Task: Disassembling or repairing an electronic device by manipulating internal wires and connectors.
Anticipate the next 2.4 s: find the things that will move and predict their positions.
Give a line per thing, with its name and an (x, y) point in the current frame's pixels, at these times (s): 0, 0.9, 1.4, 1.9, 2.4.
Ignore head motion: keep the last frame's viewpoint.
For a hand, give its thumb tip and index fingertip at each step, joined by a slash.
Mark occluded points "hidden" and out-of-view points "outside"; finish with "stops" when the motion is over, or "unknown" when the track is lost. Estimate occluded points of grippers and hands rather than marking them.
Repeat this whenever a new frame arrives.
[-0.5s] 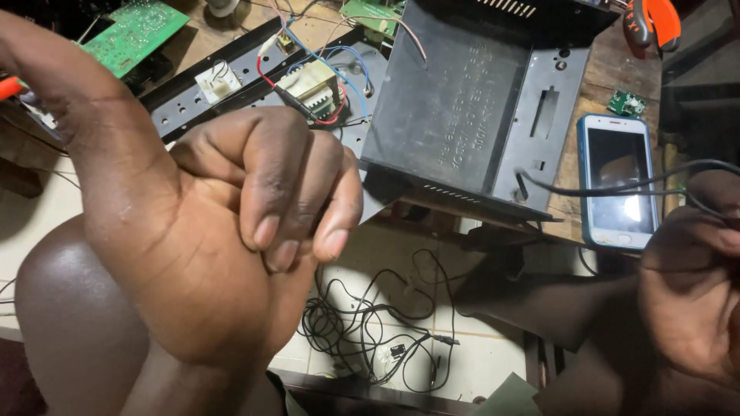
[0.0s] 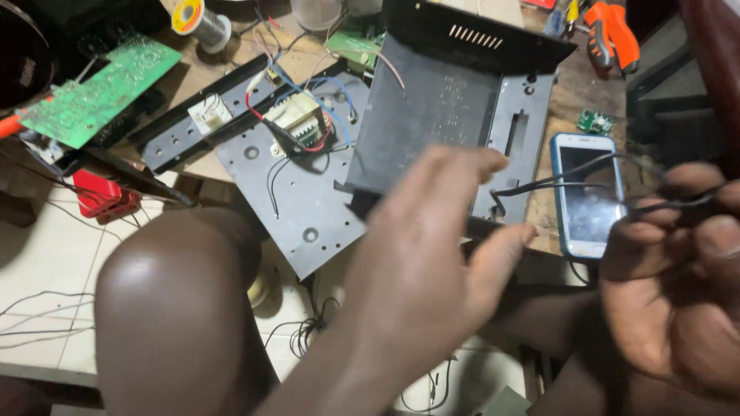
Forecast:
black power cable: (601, 179) (517, 189) (521, 224) (521, 229) (566, 261)
left hand: (512, 222)/(497, 168) (499, 194)/(523, 172) (514, 249)/(515, 176) (499, 234)/(473, 125) (494, 237)/(485, 118)
right hand: (707, 238)/(729, 191) (546, 268)/(554, 207) (544, 260)/(538, 208) (577, 251)/(570, 240) (662, 314)/(668, 330)

